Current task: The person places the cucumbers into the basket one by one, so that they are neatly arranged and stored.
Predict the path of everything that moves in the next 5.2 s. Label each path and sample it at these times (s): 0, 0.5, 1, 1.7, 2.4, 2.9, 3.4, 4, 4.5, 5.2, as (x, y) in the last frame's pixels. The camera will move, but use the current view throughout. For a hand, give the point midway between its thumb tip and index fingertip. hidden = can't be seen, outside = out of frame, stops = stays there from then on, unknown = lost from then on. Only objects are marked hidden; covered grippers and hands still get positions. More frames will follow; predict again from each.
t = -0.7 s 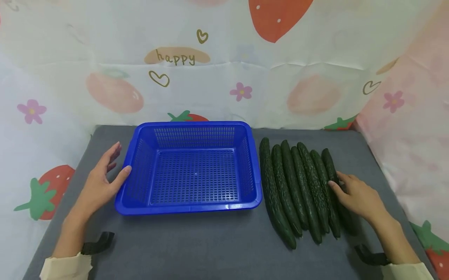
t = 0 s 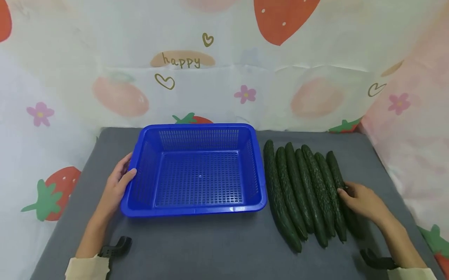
dark green cucumber: (344, 196) (343, 196) (345, 198) (343, 184) (330, 175) (306, 162) (284, 163) (260, 159) (234, 158) (198, 170)
right hand: (331, 183) (332, 183) (332, 185) (329, 176) (318, 170) (297, 163) (277, 165) (255, 162) (236, 161) (206, 172)

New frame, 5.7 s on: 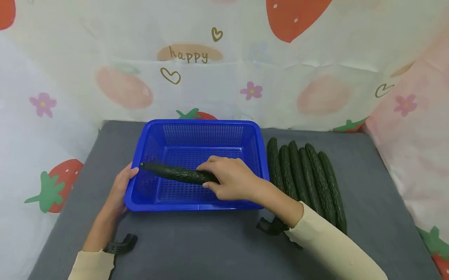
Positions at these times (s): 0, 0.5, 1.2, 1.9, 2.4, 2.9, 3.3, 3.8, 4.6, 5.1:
dark green cucumber: (191, 177) (206, 189) stops
right hand: (200, 176) (210, 174) (216, 174) (237, 174) (263, 168) (294, 163) (314, 166) (322, 168) (325, 175) (323, 179)

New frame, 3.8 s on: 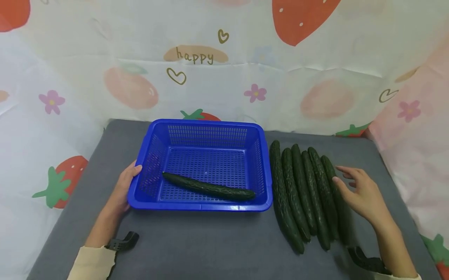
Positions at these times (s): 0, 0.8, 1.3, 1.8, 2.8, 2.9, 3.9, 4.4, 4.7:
dark green cucumber: (339, 199) (339, 199) (334, 198) (334, 198) (338, 201) (337, 202) (346, 193) (334, 181) (318, 176)
right hand: (325, 171) (328, 180) (326, 183) (326, 184) (327, 187) (328, 188) (337, 183) (326, 175) (310, 173)

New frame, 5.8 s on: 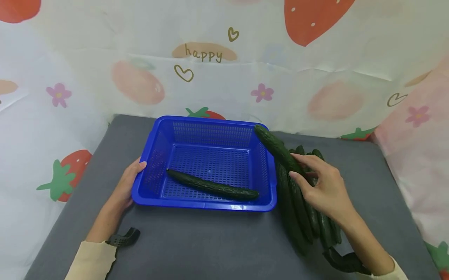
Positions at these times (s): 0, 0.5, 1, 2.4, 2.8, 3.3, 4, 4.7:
dark green cucumber: (292, 164) (268, 155) (244, 156) (208, 196) stops
right hand: (284, 163) (265, 158) (243, 158) (200, 171) (215, 170) (228, 168) (245, 166) (262, 170)

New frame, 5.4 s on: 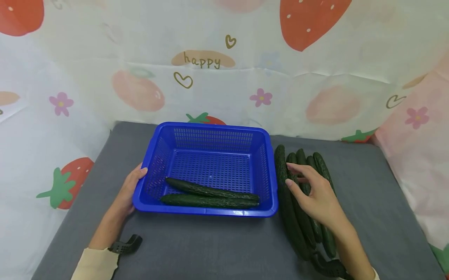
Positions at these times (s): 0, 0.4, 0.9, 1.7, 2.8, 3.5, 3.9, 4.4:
bumpy dark green cucumber: (326, 178) (326, 178) (326, 178) (326, 178) (326, 178) (325, 194) (324, 197) (327, 197)
right hand: (280, 172) (304, 172) (314, 177) (318, 183) (321, 188) stops

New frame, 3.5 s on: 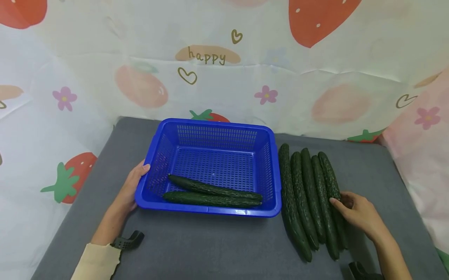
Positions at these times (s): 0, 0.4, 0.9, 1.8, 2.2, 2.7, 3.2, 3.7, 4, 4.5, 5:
bumpy dark green cucumber: (336, 199) (335, 202) (338, 202) (349, 215) (351, 217) (351, 219) (355, 218) (353, 207) (350, 200) hidden hidden
right hand: (325, 191) (325, 191) (325, 190) (336, 204) (336, 200) (334, 200) (336, 198) (336, 192) (329, 185) (315, 177) (301, 171)

